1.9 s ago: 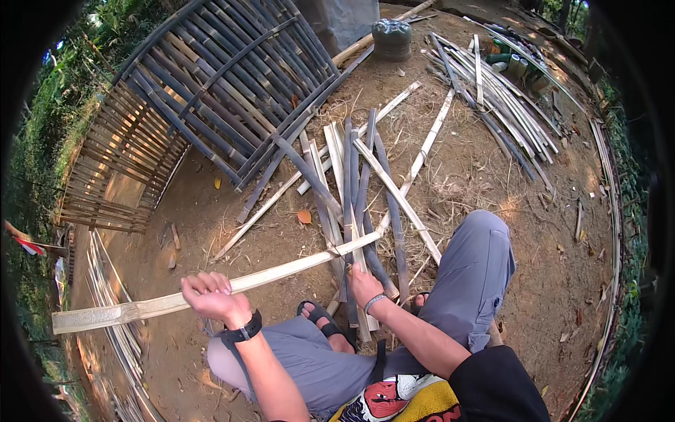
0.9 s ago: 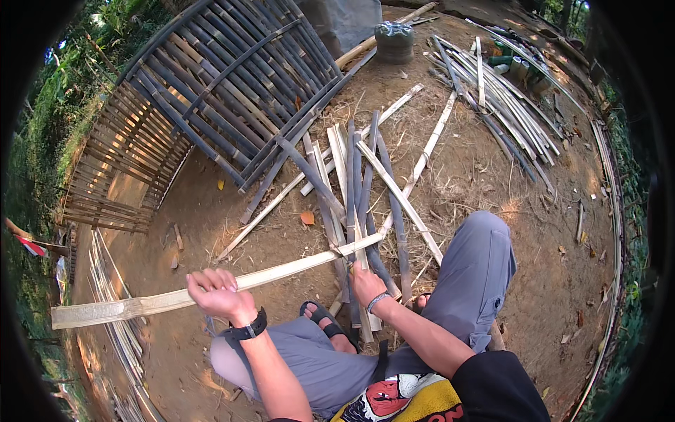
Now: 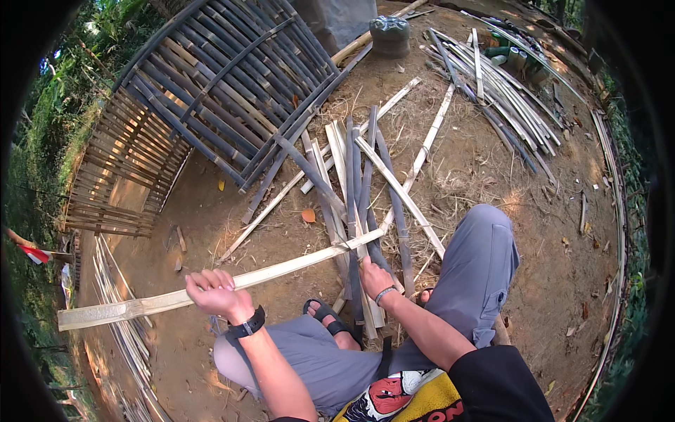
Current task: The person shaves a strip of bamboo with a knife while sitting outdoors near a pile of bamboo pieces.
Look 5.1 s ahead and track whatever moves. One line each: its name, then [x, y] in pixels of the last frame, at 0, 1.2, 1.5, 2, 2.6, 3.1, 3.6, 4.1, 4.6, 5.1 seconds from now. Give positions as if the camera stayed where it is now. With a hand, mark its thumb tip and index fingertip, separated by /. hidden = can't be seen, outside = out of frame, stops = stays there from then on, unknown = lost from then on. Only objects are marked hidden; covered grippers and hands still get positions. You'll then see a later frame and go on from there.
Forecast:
knife with yellow handle: [354, 255] [367, 244] [377, 242] [370, 244] [381, 246] [382, 241] [376, 243] [383, 244] [388, 246] [355, 249]
right hand: [369, 266]/[373, 264] [380, 258]/[381, 258] [385, 252]/[386, 255] [383, 253]/[384, 252] [392, 255]/[394, 254] [388, 252]/[388, 252] [388, 251]/[388, 252] [389, 255]/[392, 253] [389, 255]/[395, 253] [363, 260]/[366, 254]

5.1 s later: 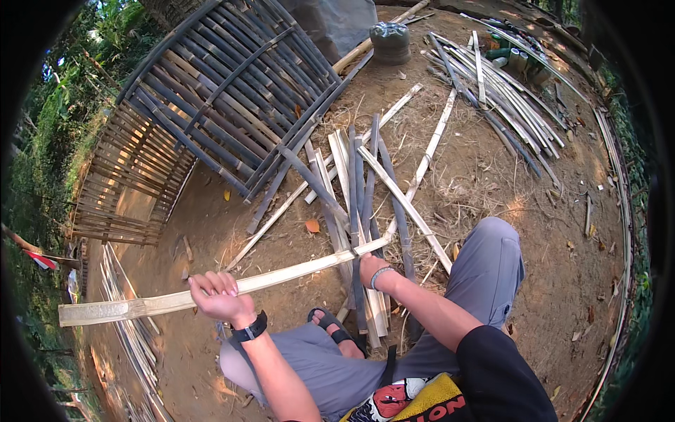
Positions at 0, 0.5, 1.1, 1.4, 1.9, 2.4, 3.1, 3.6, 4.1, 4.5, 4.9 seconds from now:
long pale bamboo strip: [249, 285] [263, 307] [268, 308] [271, 307] [268, 299] [236, 318] stops
knife with yellow handle: [359, 260] [336, 286] [357, 271] [367, 270] [371, 266] [355, 275] [366, 273] [376, 268] stops
left hand: [190, 278]/[211, 293] [208, 314]/[231, 326] [229, 326]/[237, 328] [230, 328]/[239, 329] [216, 313]/[232, 322] [171, 322]/[191, 338] [170, 325]/[187, 340] [170, 321]/[185, 335] unknown
right hand: [366, 270]/[370, 265] [352, 307]/[363, 300] [372, 292]/[376, 288] [373, 291]/[380, 286] [377, 289]/[381, 282] [361, 291]/[366, 286] [378, 291]/[380, 287] [382, 287]/[385, 284] stops

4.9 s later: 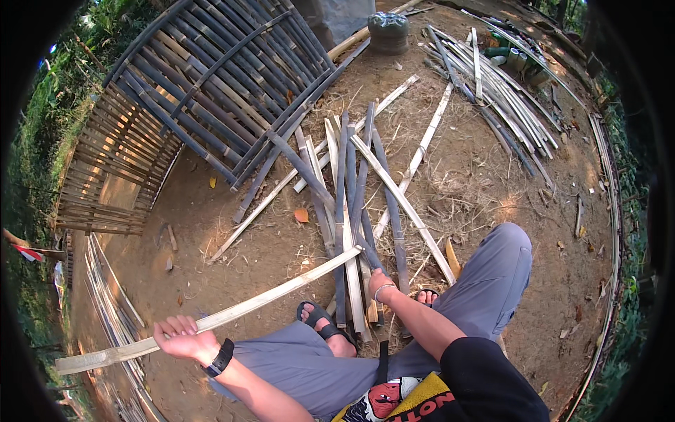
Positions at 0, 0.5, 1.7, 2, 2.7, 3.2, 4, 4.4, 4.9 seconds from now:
long pale bamboo strip: [221, 318] [222, 316] [227, 320] [229, 327] [239, 337] [227, 335] [225, 325] [224, 317] [221, 319]
knife with yellow handle: [367, 263] [368, 261] [332, 277] [331, 281] [341, 280] [351, 266] [340, 275] [348, 266] [351, 242]
left hand: [156, 325]/[172, 337] [156, 321]/[173, 334] [168, 340]/[188, 349] [176, 352]/[194, 357] [198, 373]/[208, 371] [176, 365]/[195, 364] [163, 345]/[187, 354] [158, 329]/[179, 343] [159, 330]/[179, 344]
right hand: [373, 279]/[377, 277] [373, 278]/[377, 273] [348, 294]/[352, 288] [347, 300]/[349, 292] [351, 299]/[359, 291] [359, 287]/[364, 280] [352, 292]/[357, 286] [353, 288]/[358, 280] [338, 266]/[347, 264]

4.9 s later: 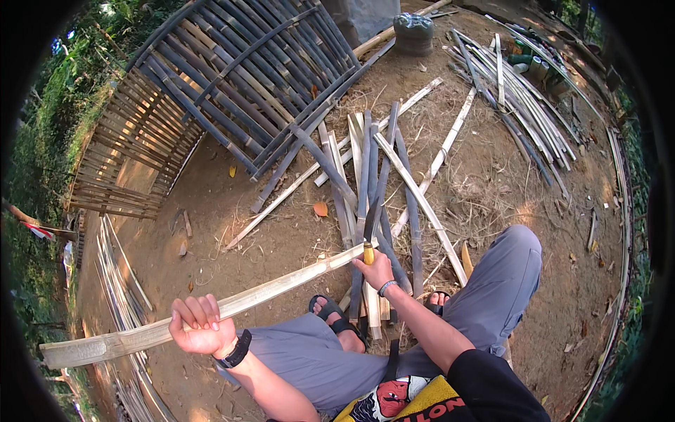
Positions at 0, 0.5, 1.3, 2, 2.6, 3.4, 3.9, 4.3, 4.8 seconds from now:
long pale bamboo strip: [236, 304] [235, 305] [235, 306] [237, 304] [235, 306] [245, 315] [248, 322] stops
knife with yellow handle: [369, 238] [365, 233] [358, 228] [367, 219] [360, 249] [341, 287] [335, 291] [348, 285] [348, 287]
left hand: [172, 310]/[190, 326] [172, 312]/[191, 327] [174, 312]/[193, 326] [175, 311]/[195, 327] [173, 311]/[193, 325] [173, 316]/[195, 332] [172, 367]/[192, 331] [177, 359]/[196, 329] [176, 357]/[197, 330]
right hand: [355, 261]/[364, 260] [356, 256]/[360, 256] [355, 251]/[358, 249] [362, 240]/[366, 242] [360, 266]/[369, 261] [344, 303]/[354, 297] [342, 314]/[349, 306] [354, 306]/[364, 301] [359, 303]/[369, 298]

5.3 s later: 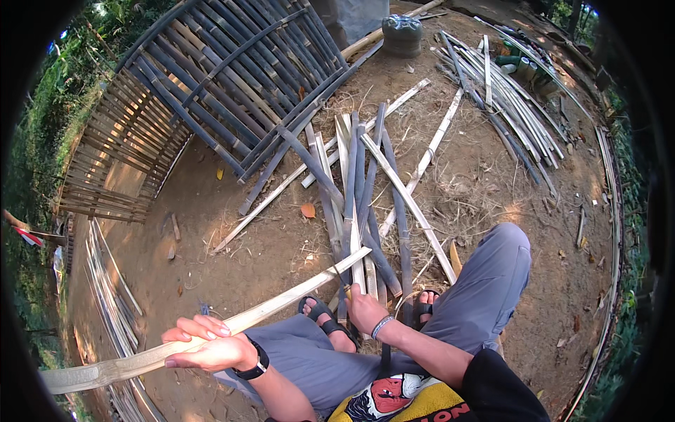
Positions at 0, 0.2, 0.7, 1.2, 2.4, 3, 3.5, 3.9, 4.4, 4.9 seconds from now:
long pale bamboo strip: [238, 323] [239, 320] [234, 318] [231, 314] [228, 311] [228, 314] [232, 308] [236, 310] [240, 319] [248, 318]
knife with yellow handle: [343, 282] [356, 272] [343, 281] [346, 275] [338, 280] [353, 271] [375, 267] [352, 273] [347, 268] [374, 259]
left hand: [164, 360]/[186, 335] [164, 359]/[186, 334] [155, 352]/[179, 328] [150, 343]/[175, 322] [147, 339]/[174, 322] [148, 340]/[173, 320] [149, 336]/[175, 318] [155, 346]/[185, 324] [172, 353]/[194, 343] [182, 358]/[199, 346]
right hand: [349, 300]/[358, 295] [356, 291]/[365, 287] [350, 295]/[358, 289] [350, 292]/[358, 287] [348, 298]/[355, 293] [359, 290]/[367, 285] [370, 286]/[378, 281] [354, 292]/[363, 288] [359, 280]/[366, 276] [375, 276]/[379, 272]

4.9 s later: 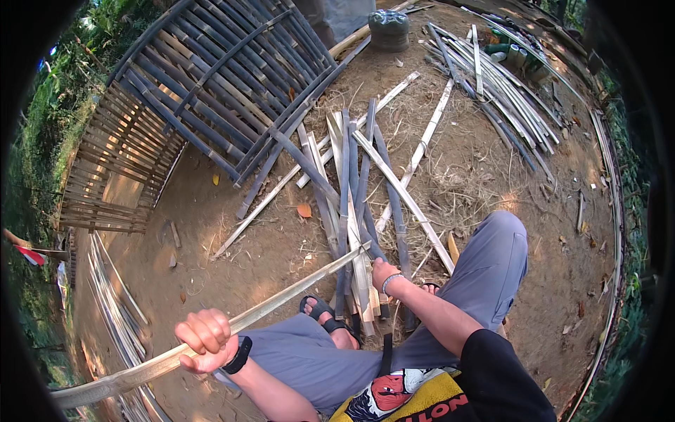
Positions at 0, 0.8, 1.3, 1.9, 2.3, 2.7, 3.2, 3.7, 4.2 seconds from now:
knife with yellow handle: [368, 256] [353, 261] [353, 264] [358, 259] [359, 256] [337, 272] [360, 256] [339, 276] [344, 273]
left hand: [181, 364]/[197, 352] [175, 362]/[191, 351] [173, 358]/[190, 347] [172, 352]/[189, 343] stops
right hand: [370, 273]/[374, 269] [358, 277]/[366, 272] [359, 278]/[366, 273] [362, 274]/[369, 270] [369, 267]/[370, 267] [345, 289]/[353, 284] [364, 274]/[370, 270] [349, 292]/[355, 287] [354, 292]/[359, 287]

